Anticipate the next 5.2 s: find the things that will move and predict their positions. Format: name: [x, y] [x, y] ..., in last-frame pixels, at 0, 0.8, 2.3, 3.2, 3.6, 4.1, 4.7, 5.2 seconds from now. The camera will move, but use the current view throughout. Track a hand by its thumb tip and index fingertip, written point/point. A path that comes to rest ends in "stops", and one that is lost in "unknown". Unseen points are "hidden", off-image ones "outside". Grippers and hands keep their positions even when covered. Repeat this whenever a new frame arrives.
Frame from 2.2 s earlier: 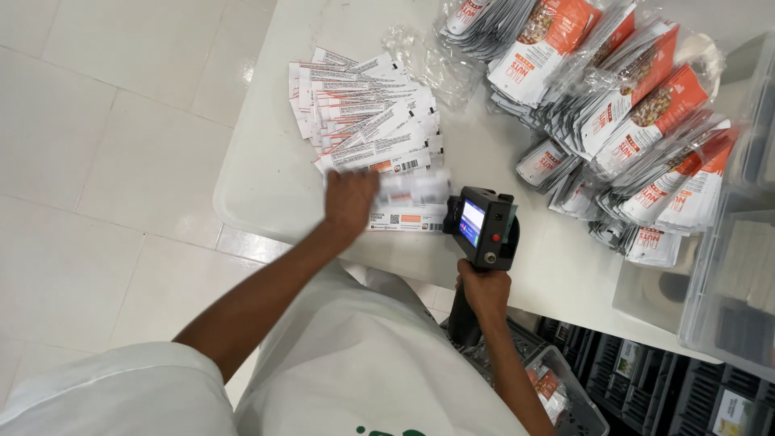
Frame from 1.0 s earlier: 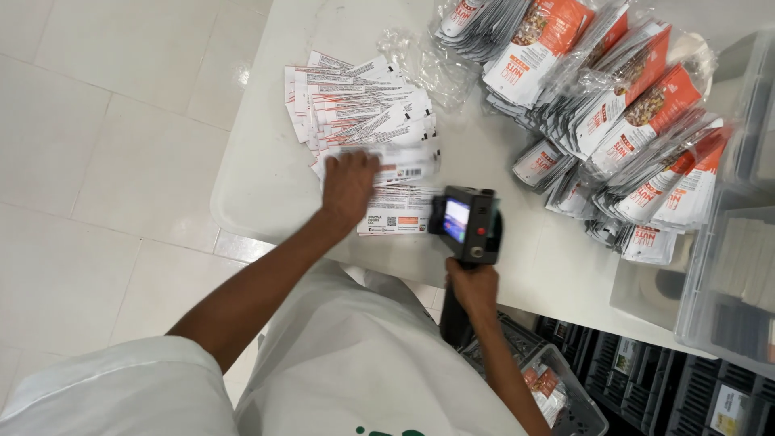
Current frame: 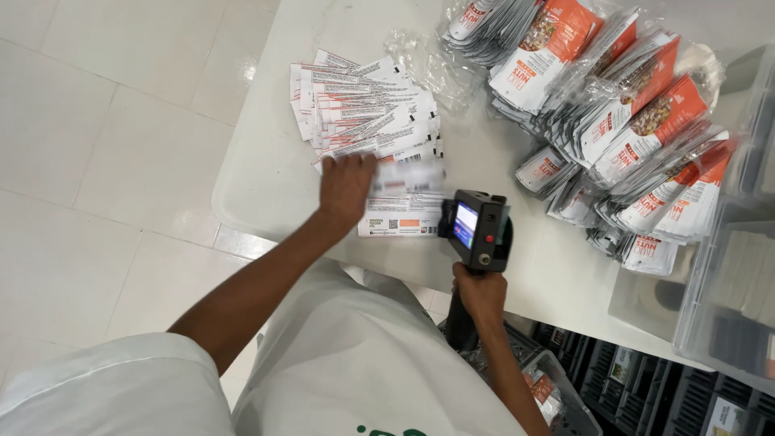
black handheld inkjet printer: [478, 243] [441, 237] [475, 240] [471, 240] [448, 239] [484, 242] [493, 243] [470, 244]
white sachet with barcode: hidden hidden hidden hidden [395, 215] [396, 183] hidden hidden
white sachet with barcode: hidden hidden hidden hidden hidden hidden [409, 208] [400, 126]
left hand: [362, 185]/[367, 170] [378, 212]/[385, 196] [364, 185]/[370, 162] [375, 227]/[379, 215] [375, 202]/[379, 186] [369, 187]/[370, 181] [371, 219]/[375, 219] [371, 135]/[377, 120]
right hand: [455, 269]/[455, 279] [425, 263]/[429, 272] [451, 267]/[456, 275] [453, 267]/[459, 275] [432, 266]/[440, 274] [461, 268]/[461, 277] [465, 273]/[468, 279] [451, 273]/[452, 282]

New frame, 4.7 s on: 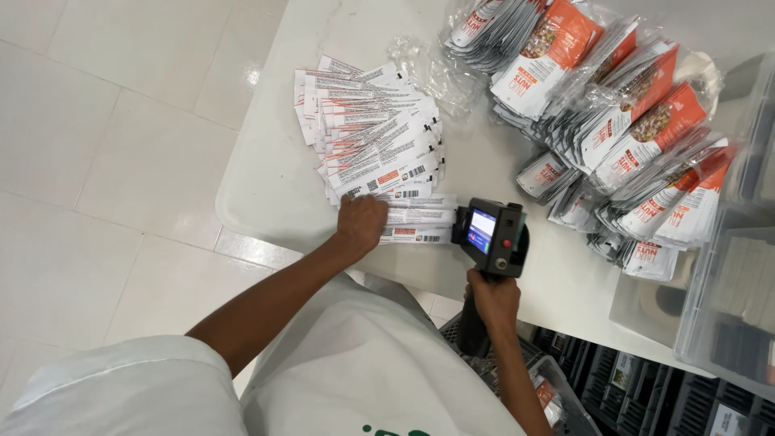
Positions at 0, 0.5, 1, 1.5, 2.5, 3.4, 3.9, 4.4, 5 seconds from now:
black handheld inkjet printer: [493, 248] [470, 249] [479, 237] [464, 240] [443, 240] [468, 240] [474, 241] [485, 242] [487, 242]
white sachet with barcode: [409, 213] [401, 132] [400, 139] [400, 139] [400, 139] [400, 139] [400, 139] [400, 139] hidden
white sachet with barcode: hidden [401, 212] [403, 200] [379, 173] hidden hidden hidden hidden hidden
white sachet with barcode: hidden hidden hidden hidden hidden [398, 219] [383, 180] hidden hidden
white sachet with barcode: hidden hidden hidden hidden hidden hidden [399, 219] [395, 194] hidden
white sachet with barcode: hidden hidden hidden hidden hidden hidden hidden [404, 227] [384, 172]
left hand: [371, 224]/[375, 223] [372, 141]/[379, 126] [377, 208]/[378, 204] [374, 231]/[379, 224] [373, 224]/[377, 209] [369, 210]/[368, 188] [357, 198]/[360, 181] [356, 200]/[364, 187] [351, 189]/[357, 173]
right hand: [465, 277]/[468, 284] [451, 278]/[452, 287] [457, 264]/[464, 271] [449, 268]/[458, 273] [432, 269]/[440, 275] [449, 270]/[457, 273] [453, 270]/[459, 274] [464, 270]/[467, 277] [462, 271]/[466, 278]

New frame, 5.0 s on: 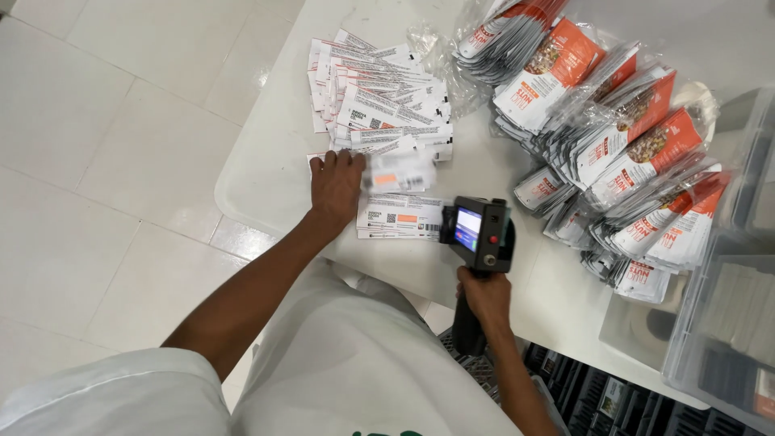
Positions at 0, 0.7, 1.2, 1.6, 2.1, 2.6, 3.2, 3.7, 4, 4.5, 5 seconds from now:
black handheld inkjet printer: [481, 248] [442, 239] [477, 244] [472, 242] [453, 239] [438, 240] [443, 237] [436, 236] [484, 237] [457, 236] [453, 240]
white sachet with barcode: [384, 173] [363, 136] stops
white sachet with barcode: hidden [392, 216] [389, 174] [382, 169] hidden hidden hidden hidden hidden hidden hidden
white sachet with barcode: hidden hidden [399, 216] [401, 215] [372, 173] hidden hidden hidden hidden hidden hidden
white sachet with barcode: hidden hidden hidden hidden hidden hidden hidden [390, 220] [400, 213] [374, 181] hidden
left hand: [350, 188]/[357, 171] [372, 216]/[376, 205] [359, 185]/[364, 165] [372, 213]/[377, 208] [372, 228]/[373, 220] [372, 221]/[377, 208] [371, 222]/[376, 212] [375, 224]/[376, 207] [378, 215]/[377, 212] [371, 221]/[375, 215] [367, 207]/[367, 187]
right hand: [454, 275]/[458, 283] [424, 268]/[429, 275] [450, 272]/[453, 279] [450, 270]/[458, 278] [437, 266]/[445, 275] [421, 269]/[433, 273] [431, 265]/[442, 271] [427, 266]/[432, 272] [461, 265]/[465, 271] [444, 263]/[454, 266] [438, 270]/[446, 274]

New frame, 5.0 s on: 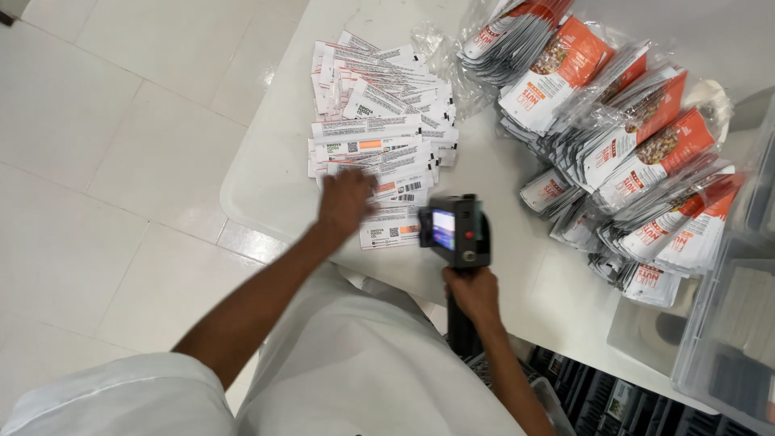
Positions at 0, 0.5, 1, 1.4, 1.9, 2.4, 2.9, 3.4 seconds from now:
black handheld inkjet printer: [458, 245] [498, 244] [484, 246] [443, 245] [502, 243] [452, 243] [495, 241] [496, 208]
white sachet with barcode: [397, 226] [412, 222] [375, 184] [375, 184] [375, 184] hidden hidden hidden
white sachet with barcode: hidden hidden [401, 231] [401, 231] [409, 223] [386, 184] hidden hidden
white sachet with barcode: hidden hidden hidden hidden hidden [403, 230] [389, 195] [380, 198]
left hand: [371, 211]/[372, 190] [387, 227]/[387, 225] [377, 237]/[379, 224] [376, 237]/[380, 228] [381, 224]/[381, 225] [378, 233]/[379, 222] [354, 201]/[356, 202] [352, 190]/[347, 172]
right hand: [442, 275]/[450, 279] [476, 270]/[475, 268] [462, 274]/[462, 270] [434, 273]/[444, 280] [481, 272]/[484, 279] [444, 271]/[453, 279] [469, 269]/[467, 264] [469, 227]/[471, 229]

